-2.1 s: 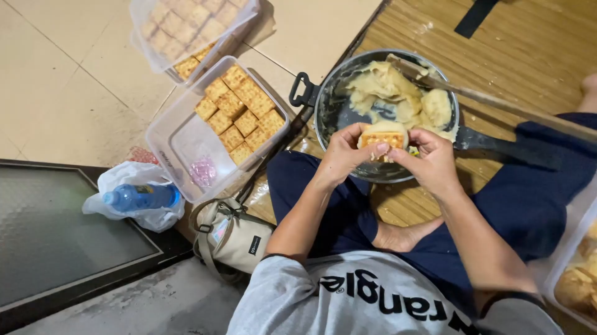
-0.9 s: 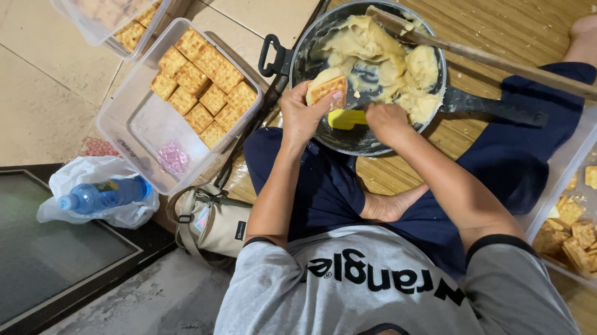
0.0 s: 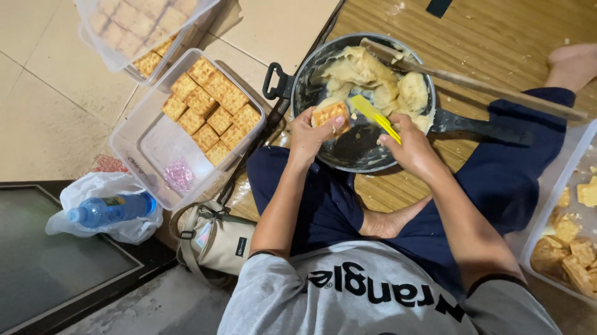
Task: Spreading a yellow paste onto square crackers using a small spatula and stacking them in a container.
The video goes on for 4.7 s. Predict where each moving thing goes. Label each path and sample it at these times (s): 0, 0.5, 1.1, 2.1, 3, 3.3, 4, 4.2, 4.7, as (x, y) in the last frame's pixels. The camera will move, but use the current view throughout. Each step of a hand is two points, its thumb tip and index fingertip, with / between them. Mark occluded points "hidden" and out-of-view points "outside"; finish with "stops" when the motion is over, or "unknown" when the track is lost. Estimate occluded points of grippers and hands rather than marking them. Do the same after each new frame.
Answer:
square cracker sandwich with yellow paste: (330, 116) (343, 122) (343, 121) (349, 123) (351, 137) (356, 139) (363, 134) stops
small yellow spatula: (380, 119) (393, 114) (398, 117) (398, 124) (380, 139) (385, 136) (403, 129) (403, 130) (396, 132)
left hand: (347, 117)/(333, 112) (357, 125)/(343, 122) (358, 124)/(345, 121) (362, 128)/(349, 116) (365, 139)/(358, 119) (367, 141)/(361, 122) (373, 136)/(363, 122) stops
right hand: (381, 137)/(392, 119) (396, 134)/(391, 123) (398, 132)/(397, 127) (397, 135)/(394, 126) (377, 140)/(389, 145) (384, 138)/(395, 142) (400, 131)/(408, 135) (398, 133)/(407, 136) (394, 134)/(404, 138)

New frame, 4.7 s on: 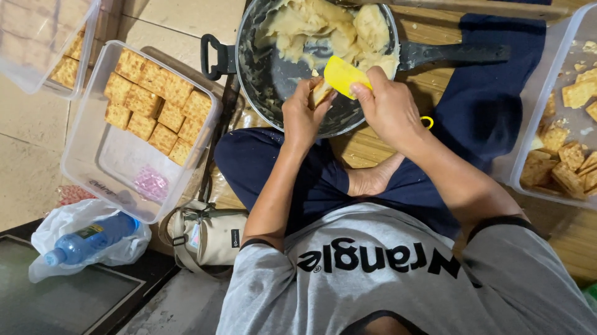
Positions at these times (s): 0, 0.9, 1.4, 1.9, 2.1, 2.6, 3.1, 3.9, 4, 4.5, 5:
square cracker sandwich with yellow paste: (321, 92) (326, 95) (313, 94) (320, 95) (322, 97) (329, 101) (306, 93) (323, 103) (324, 103) (333, 100) (328, 99)
small yellow spatula: (357, 83) (366, 83) (388, 91) (408, 94) (366, 96) (379, 80) (405, 100) (357, 97) (360, 97) (387, 81) (406, 94)
left hand: (336, 98)/(321, 82) (338, 97)/(325, 87) (328, 93)/(311, 84) (336, 98)/(321, 86) (336, 100)/(324, 86) (340, 107)/(328, 89) (315, 98)/(299, 77) (341, 104)/(332, 88) (341, 104)/(331, 87) (347, 108)/(331, 88) (341, 104)/(325, 91)
right hand: (354, 87)/(368, 88) (364, 88)/(376, 89) (390, 96)/(397, 102) (405, 99)/(418, 102) (365, 101)/(374, 97) (384, 87)/(391, 84) (409, 106)/(417, 106) (357, 100)/(368, 102) (361, 101)/(372, 104) (389, 87)/(398, 92) (410, 100)/(421, 100)

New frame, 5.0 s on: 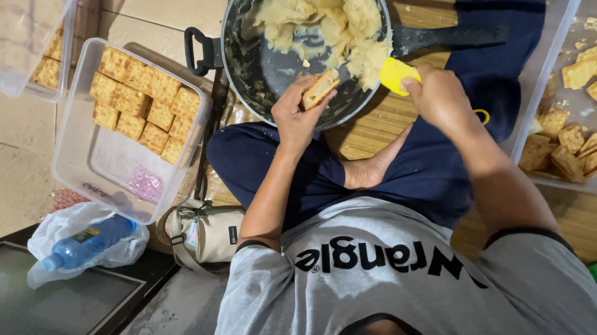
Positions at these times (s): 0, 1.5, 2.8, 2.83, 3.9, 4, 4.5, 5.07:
small yellow spatula: (404, 78) (407, 81) (388, 64) (388, 65) (379, 71) (386, 67) (412, 80) (365, 86)
left hand: (334, 93)/(316, 80) (319, 95)/(291, 63) (336, 97)/(320, 79) (337, 96)/(319, 78) (341, 101)/(328, 87) (341, 100)/(325, 86) (329, 103)/(300, 63) (341, 97)/(331, 81)
right hand: (408, 84)/(420, 84) (414, 86)/(422, 84) (392, 70)/(401, 79) (393, 72)/(402, 81) (384, 78)/(396, 80) (392, 74)/(403, 76) (417, 86)/(426, 85) (364, 90)/(376, 92)

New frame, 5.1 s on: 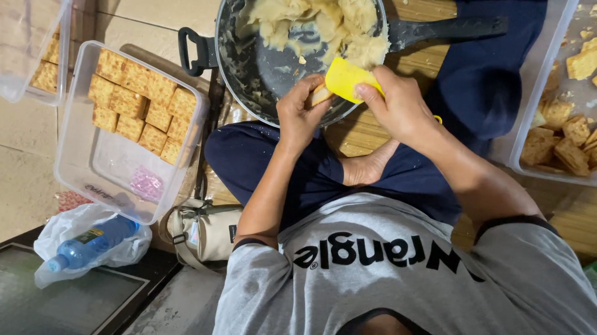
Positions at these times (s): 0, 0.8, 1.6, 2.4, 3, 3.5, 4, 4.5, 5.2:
square cracker sandwich with yellow paste: (321, 93) (319, 91) (317, 86) (315, 91) (326, 93) (287, 94) (305, 96) (304, 90) (311, 116)
small yellow spatula: (360, 84) (408, 71) (383, 63) (352, 86) (387, 63) (412, 79) (374, 81) (364, 73) (352, 111)
left hand: (336, 96)/(325, 80) (332, 98)/(321, 85) (333, 91)/(313, 76) (328, 94)/(317, 77) (340, 99)/(322, 84) (273, 93)/(293, 78) (319, 100)/(305, 84) (312, 100)/(301, 79) (322, 133)/(313, 103)
right hand: (359, 88)/(371, 90) (417, 76)/(429, 78) (389, 71)/(397, 75) (353, 92)/(362, 86) (389, 71)/(400, 73) (416, 82)/(417, 93) (374, 86)/(385, 90) (368, 81)/(384, 81) (356, 116)/(368, 107)

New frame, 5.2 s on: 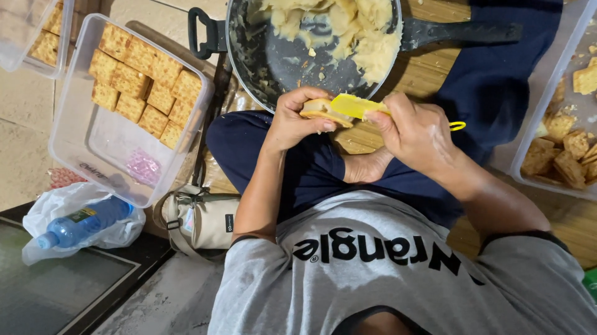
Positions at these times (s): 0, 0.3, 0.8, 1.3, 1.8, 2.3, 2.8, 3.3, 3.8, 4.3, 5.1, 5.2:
square cracker sandwich with yellow paste: (325, 112) (326, 113) (328, 111) (331, 111) (327, 101) (325, 94) (322, 91) (325, 94) (324, 95) (227, 96) (218, 104) (220, 103)
small yellow spatula: (370, 110) (364, 113) (372, 114) (371, 117) (364, 120) (376, 98) (390, 84) (371, 92) (380, 82) (323, 51) (292, 43) (293, 46)
left hand: (335, 130)/(328, 99) (339, 129)/(332, 102) (343, 127)/(335, 100) (344, 127)/(336, 101) (344, 116)/(336, 92) (344, 106)/(329, 85) (339, 96)/(322, 81) (340, 93)/(327, 81) (341, 101)/(326, 86) (223, 99)/(214, 87) (219, 108)/(209, 101) (223, 109)/(209, 99)
right hand: (374, 115)/(386, 108) (372, 118)/(382, 113) (376, 121)/(387, 111) (377, 119)/(387, 114) (380, 120)/(380, 113) (383, 101)/(390, 103) (390, 88)/(401, 96) (372, 99)/(386, 101) (380, 85)/(386, 98) (338, 55)/(342, 62) (299, 47)/(305, 47) (299, 48)/(304, 45)

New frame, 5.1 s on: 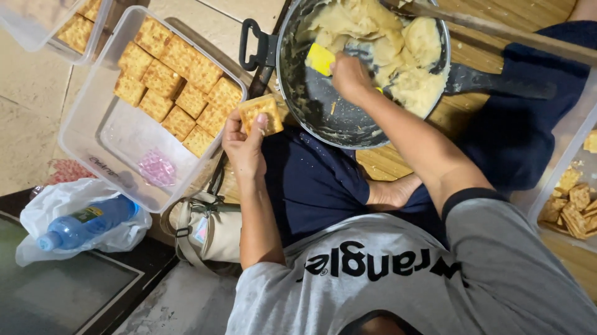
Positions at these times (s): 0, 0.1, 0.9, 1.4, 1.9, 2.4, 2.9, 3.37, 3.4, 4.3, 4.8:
square cracker sandwich with yellow paste: (260, 114) (262, 114) (312, 105) (317, 110) (330, 117) (332, 108) (342, 108) (341, 114) (341, 114) (358, 130) (360, 130)
small yellow spatula: (328, 63) (327, 66) (354, 114) (368, 124) (381, 103) (408, 95) (387, 105) (394, 109) (395, 109) (402, 129) (407, 124)
left hand: (261, 119)/(251, 110) (265, 120)/(252, 107) (324, 109)/(307, 92) (324, 115)/(313, 98) (347, 119)/(334, 101) (341, 113)/(332, 98) (345, 111)/(343, 94) (352, 116)/(347, 98) (352, 118)/(347, 99) (371, 145)/(364, 123) (368, 145)/(360, 117)
right hand: (335, 68)/(339, 69) (333, 69)/(338, 67) (366, 121)/(358, 112) (384, 124)/(371, 114) (385, 109)/(393, 120) (412, 102)/(420, 110) (392, 115)/(407, 115) (396, 115)/(406, 120) (396, 115)/(405, 120) (413, 131)/(420, 128) (406, 132)/(416, 122)

